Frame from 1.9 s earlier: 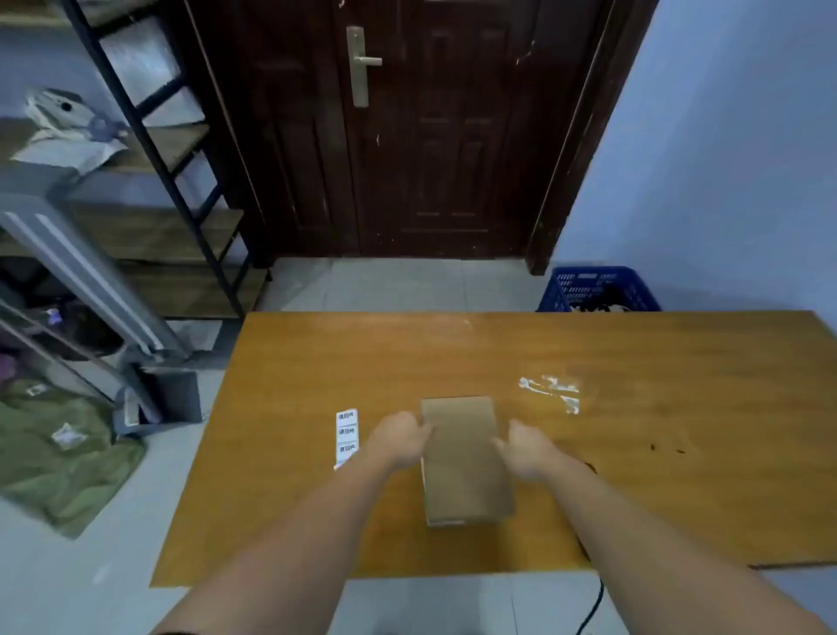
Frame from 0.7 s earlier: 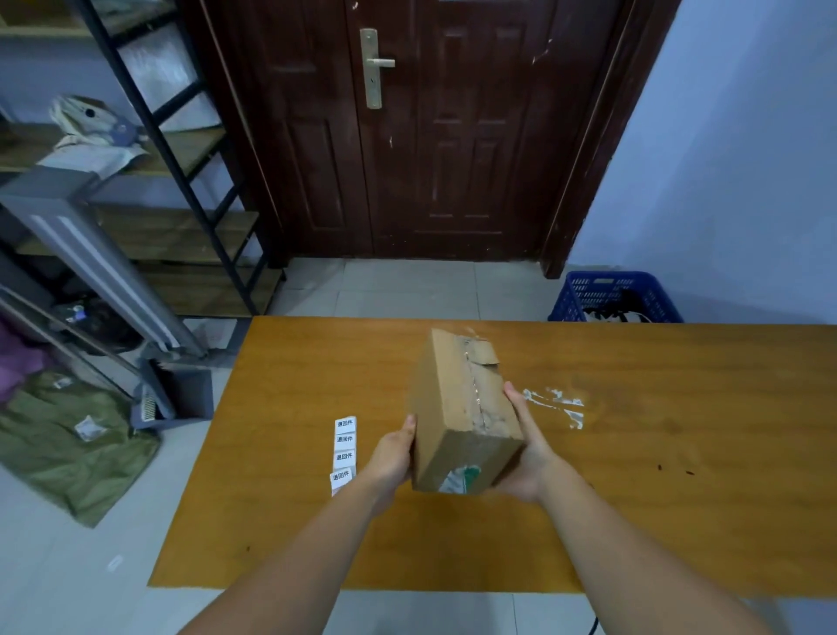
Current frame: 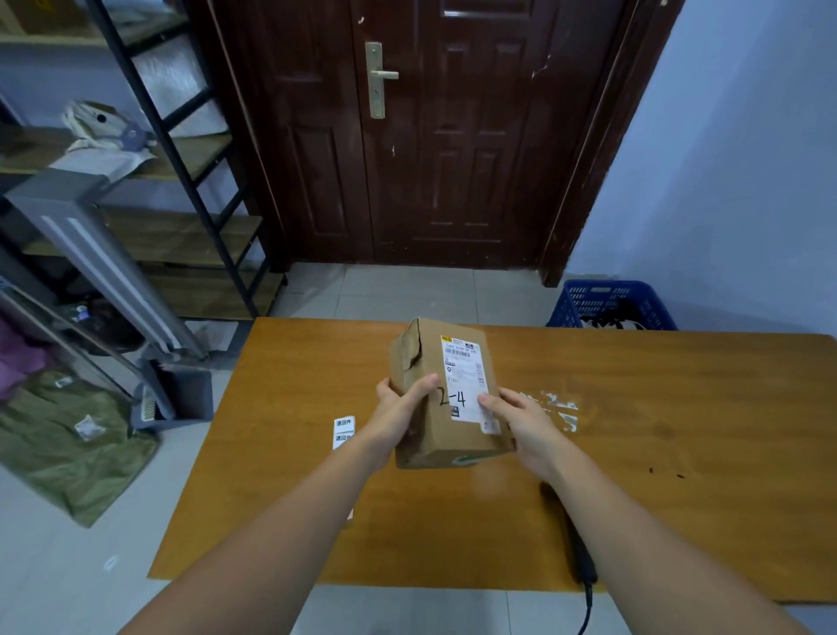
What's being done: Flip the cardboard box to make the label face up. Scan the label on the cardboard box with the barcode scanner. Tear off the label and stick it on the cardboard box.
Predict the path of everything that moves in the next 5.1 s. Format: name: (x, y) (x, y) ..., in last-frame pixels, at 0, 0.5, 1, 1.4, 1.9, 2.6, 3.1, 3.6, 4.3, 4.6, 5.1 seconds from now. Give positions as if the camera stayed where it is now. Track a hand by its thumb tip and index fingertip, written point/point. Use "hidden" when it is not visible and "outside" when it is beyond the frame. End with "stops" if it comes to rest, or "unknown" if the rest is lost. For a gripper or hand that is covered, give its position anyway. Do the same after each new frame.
brown cardboard box: (447, 395) (446, 450) (448, 477) stops
black barcode scanner: (572, 530) (572, 530) (572, 530) (572, 530) (591, 514) (544, 441) (480, 453) (502, 453) (544, 509) (545, 511) (540, 515)
left hand: (439, 375)/(401, 375) (415, 431)/(420, 456) (437, 476)/(427, 477) (435, 474)/(417, 470) (439, 484)/(410, 477) (435, 485)/(411, 483) (435, 485)/(411, 489) (435, 485)/(412, 485) (435, 486)/(410, 488) (433, 483)/(411, 495) (362, 498)/(351, 471)
right hand: (475, 399)/(476, 396) (464, 454)/(485, 435) (468, 492)/(483, 472) (469, 485)/(488, 464) (566, 493)/(587, 508) (499, 451)/(502, 462) (468, 465)/(471, 468) (493, 461)/(496, 484) (529, 517)/(539, 525) (521, 507)/(555, 502) (403, 461)/(408, 430)

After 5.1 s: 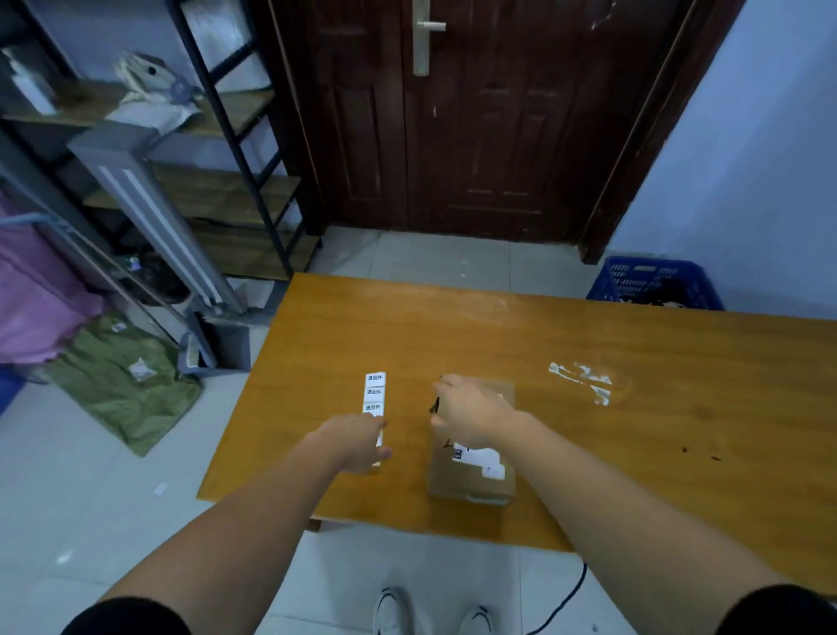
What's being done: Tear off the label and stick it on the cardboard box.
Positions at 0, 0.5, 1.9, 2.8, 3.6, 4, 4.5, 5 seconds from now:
small white sticker label: (371, 444) (371, 444) (378, 408) (498, 399) (496, 384) stops
left hand: (392, 446)/(381, 421) (365, 448)/(362, 427) (362, 402)/(364, 413) (494, 393)/(484, 399) (490, 377)/(482, 389) (490, 380)/(480, 371) (488, 371)/(484, 374) (494, 383)/(485, 375)
right hand: (433, 413)/(439, 386) (380, 454)/(388, 445) (397, 426)/(398, 420) (506, 398)/(509, 403) (499, 382)/(503, 385) (503, 383)/(506, 378) (505, 377)/(504, 379) (498, 390)/(504, 380)

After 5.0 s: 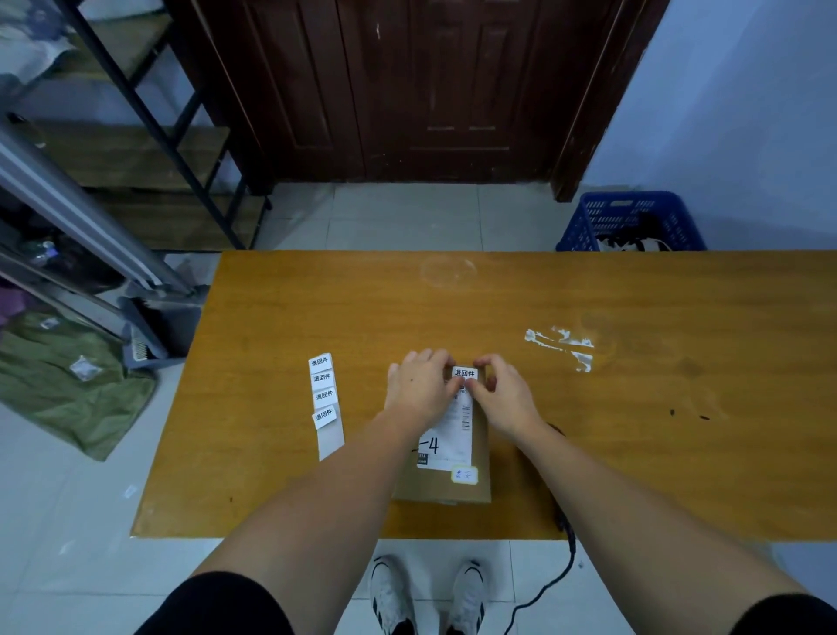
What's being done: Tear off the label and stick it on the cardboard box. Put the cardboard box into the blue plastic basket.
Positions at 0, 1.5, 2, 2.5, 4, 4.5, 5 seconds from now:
brown cardboard box: (446, 435) (410, 286) (47, 207) hidden hidden hidden outside
small white sticker label: (464, 373) (425, 193) outside hidden hidden hidden hidden
left hand: (462, 370)/(452, 360) (397, 272)/(363, 282) outside/(51, 238) unknown
right hand: (467, 376)/(474, 362) (417, 281)/(427, 300) outside/(69, 219) unknown

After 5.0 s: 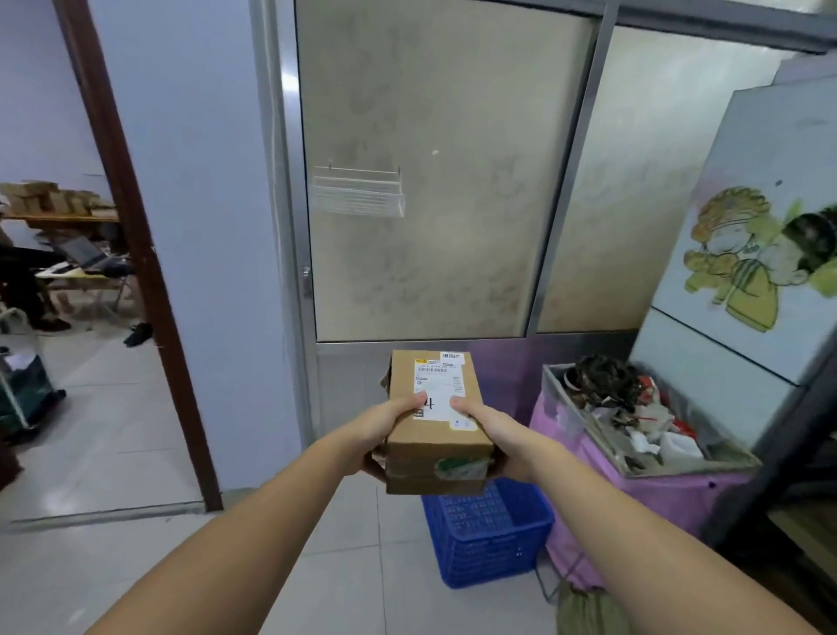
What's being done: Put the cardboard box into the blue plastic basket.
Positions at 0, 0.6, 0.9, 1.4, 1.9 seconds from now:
brown cardboard box: (437, 418) (431, 333) (428, 313) (450, 310) (489, 339)
small white sticker label: (451, 357) (441, 300) (438, 285) (466, 291) (510, 327)
left hand: (428, 395)/(416, 421) (425, 314)/(422, 337) (424, 299)/(421, 320) (447, 297)/(446, 311) (487, 331)/(486, 338)
right hand: (449, 400)/(450, 425) (438, 322)/(437, 338) (433, 303)/(432, 320) (455, 305)/(452, 319) (492, 337)/(495, 345)

